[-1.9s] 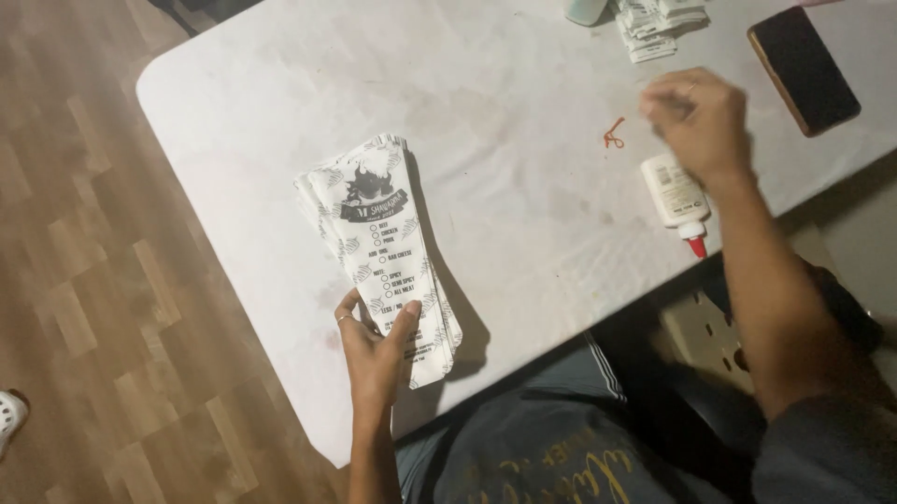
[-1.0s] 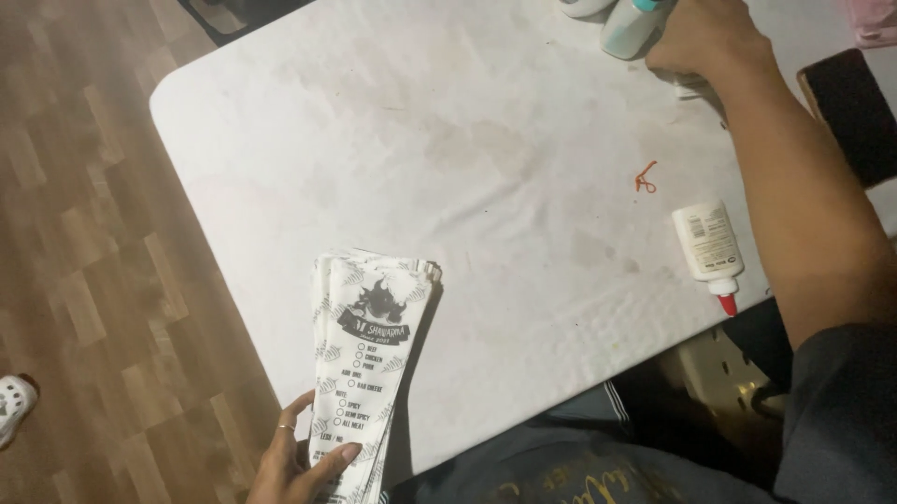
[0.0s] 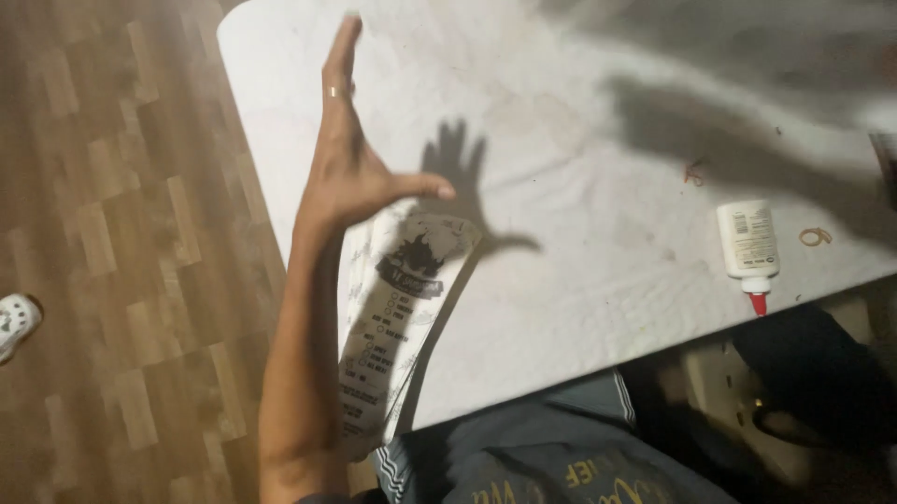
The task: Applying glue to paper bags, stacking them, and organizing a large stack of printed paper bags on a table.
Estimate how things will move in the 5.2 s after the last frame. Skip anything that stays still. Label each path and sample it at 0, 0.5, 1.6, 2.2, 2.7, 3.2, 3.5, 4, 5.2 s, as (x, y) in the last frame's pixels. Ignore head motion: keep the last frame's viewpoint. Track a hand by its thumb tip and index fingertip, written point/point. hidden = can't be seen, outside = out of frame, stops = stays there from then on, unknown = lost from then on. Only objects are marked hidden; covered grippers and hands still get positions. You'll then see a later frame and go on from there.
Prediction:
large stack of printed paper bags: (568, 125) (455, 147) (465, 140) (486, 129) (493, 125) (495, 134) (494, 135) (492, 136) (496, 130)
left hand: (452, 194)/(349, 25) (420, 199)/(374, 121) (416, 179)/(379, 107) (423, 177)/(389, 104) (417, 167)/(391, 105) (424, 208)/(391, 115) stops
right hand: (749, 92)/(726, 40) (549, 192)/(546, 116) (449, 233)/(478, 80) (655, 114)/(644, 55) (695, 108)/(650, 64) (656, 162)/(637, 126) (644, 155)/(628, 126) (615, 141)/(615, 137) (661, 150)/(634, 107)

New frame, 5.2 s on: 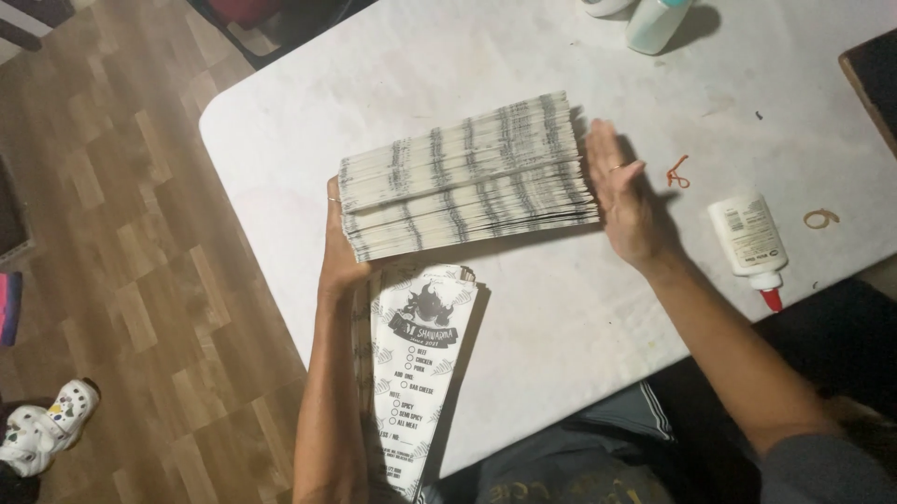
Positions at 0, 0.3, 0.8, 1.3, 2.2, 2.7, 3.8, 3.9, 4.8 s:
large stack of printed paper bags: (467, 176) (464, 178) (458, 179) (448, 180) (519, 202) (589, 177) (606, 229) (605, 250) (582, 234)
left hand: (412, 257)/(367, 174) (412, 256)/(366, 175) (396, 232)/(362, 183) (393, 224)/(372, 177) (532, 308)/(493, 166) (536, 214)/(538, 183) (588, 282)/(573, 241) (575, 267)/(565, 251) (552, 268)/(521, 230)
right hand: (630, 167)/(598, 126) (589, 185)/(590, 122) (514, 228)/(539, 108) (486, 229)/(488, 105) (618, 195)/(601, 193) (650, 232)/(773, 9) (612, 210)/(637, 184) (612, 220)/(627, 192) (577, 239)/(598, 238)

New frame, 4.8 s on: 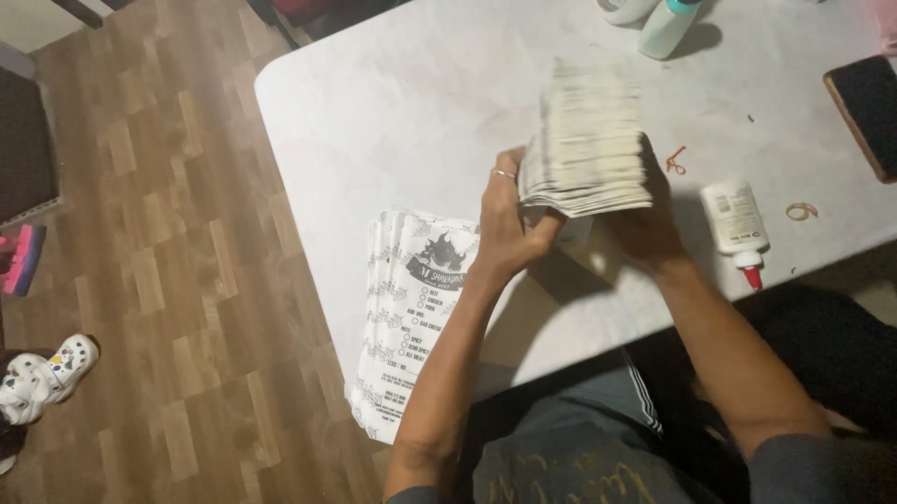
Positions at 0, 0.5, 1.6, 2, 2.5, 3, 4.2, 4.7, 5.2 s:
large stack of printed paper bags: (589, 168) (576, 158) (575, 193) (574, 187) (566, 182) (564, 181) (598, 127) (598, 115) (594, 115)
left hand: (561, 201)/(538, 163) (562, 194)/(527, 157) (583, 228)/(560, 184) (586, 222)/(564, 183) (567, 205)/(545, 172) (571, 203)/(543, 167) (560, 170)/(547, 139) (586, 175)/(528, 83) (572, 182)/(521, 92)
right hand: (584, 170)/(601, 170) (569, 170)/(573, 181) (586, 204)/(591, 174) (582, 198)/(590, 159) (587, 184)/(588, 145) (576, 182)/(583, 142) (592, 146)/(633, 75) (579, 133)/(610, 72) (582, 133)/(603, 85)

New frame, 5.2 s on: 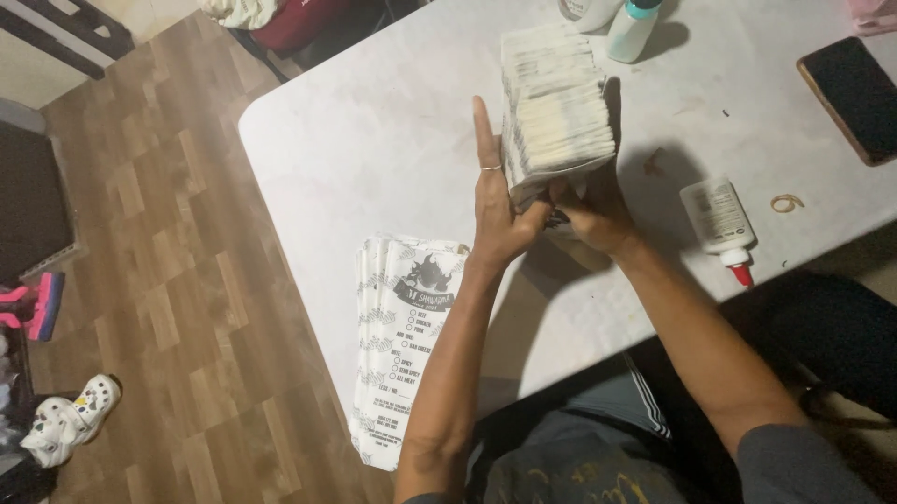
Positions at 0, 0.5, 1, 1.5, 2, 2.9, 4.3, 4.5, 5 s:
large stack of printed paper bags: (558, 126) (560, 134) (522, 184) (544, 201) (571, 248) (551, 274) (610, 254) (616, 255) (630, 292)
tan rubber band: (786, 203) (786, 203) (786, 203) hidden hidden hidden (584, 158) (598, 202) (633, 316)
left hand: (547, 191)/(484, 109) (545, 188)/(513, 128) (522, 188)/(519, 163) (543, 205)/(542, 186) (573, 224)/(573, 212) (543, 249)/(548, 241) (596, 286)/(605, 229) (601, 284)/(599, 269) (579, 316)/(610, 311)
right hand: (547, 145)/(561, 97) (542, 152)/(548, 117) (646, 154)/(639, 158) (762, 186)/(774, 174) (586, 212)/(589, 202) (614, 202)/(623, 190) (640, 284)/(570, 196) (656, 281)/(553, 216) (693, 282)/(613, 246)

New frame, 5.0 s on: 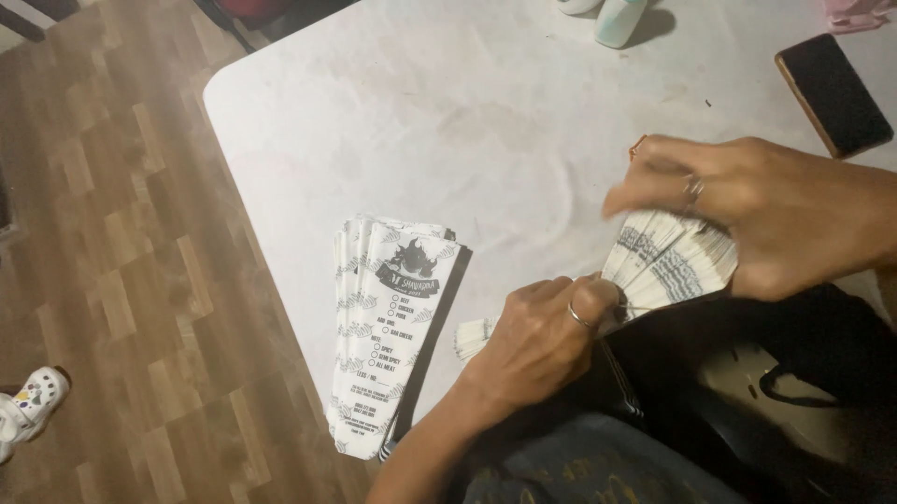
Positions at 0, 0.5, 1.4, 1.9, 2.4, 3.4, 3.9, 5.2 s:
large stack of printed paper bags: (628, 280) (563, 237) (577, 222) (542, 201) (435, 23) (450, 40) (436, 54) (427, 60)
tan rubber band: (626, 304) (561, 252) (572, 239) (563, 208) hidden hidden hidden hidden
white plastic jar: (577, 6) (577, 6) (577, 6) (577, 6) outside outside outside hidden
left hand: (574, 304)/(608, 298) (539, 256)/(515, 252) (553, 240)/(503, 247) (551, 202)/(536, 195) outside outside (518, 35)/outside (417, 167)/(355, 97)
right hand: (689, 270)/(613, 231) (623, 279)/(604, 231) (597, 214)/(609, 195) (580, 203)/(591, 166) outside outside outside outside

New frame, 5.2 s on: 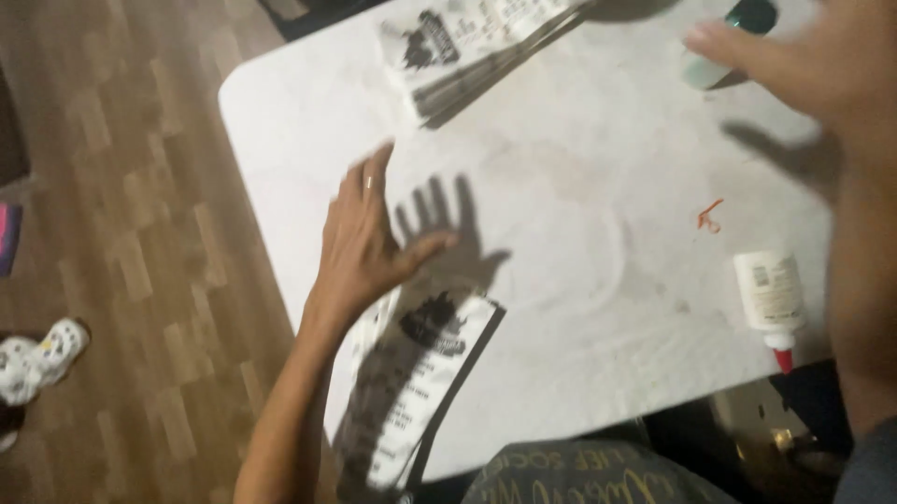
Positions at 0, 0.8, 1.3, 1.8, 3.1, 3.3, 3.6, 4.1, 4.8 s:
small stack of printed paper bags: (404, 385) (390, 387) (385, 404) (458, 382) (503, 368) (506, 354) (508, 362) (503, 362) (502, 376)
white glue bottle with red tip: (769, 297) (833, 284) (821, 343) stops
left hand: (456, 237)/(390, 144) (430, 379)/(357, 372) (437, 378)/(347, 349) (468, 355)/(484, 333) (511, 365)/(516, 312) (517, 355)/(523, 305) (539, 407)/(528, 310) (514, 379)/(519, 347) (525, 409)/(531, 365)
right hand: (698, 30)/outside (793, 281)/(896, 238) (754, 203)/(734, 193) (577, 334)/(587, 257) (521, 365)/(524, 295) (531, 359)/(532, 298) (539, 352)/(538, 300) (529, 363)/(532, 312) (530, 362)/(533, 314)

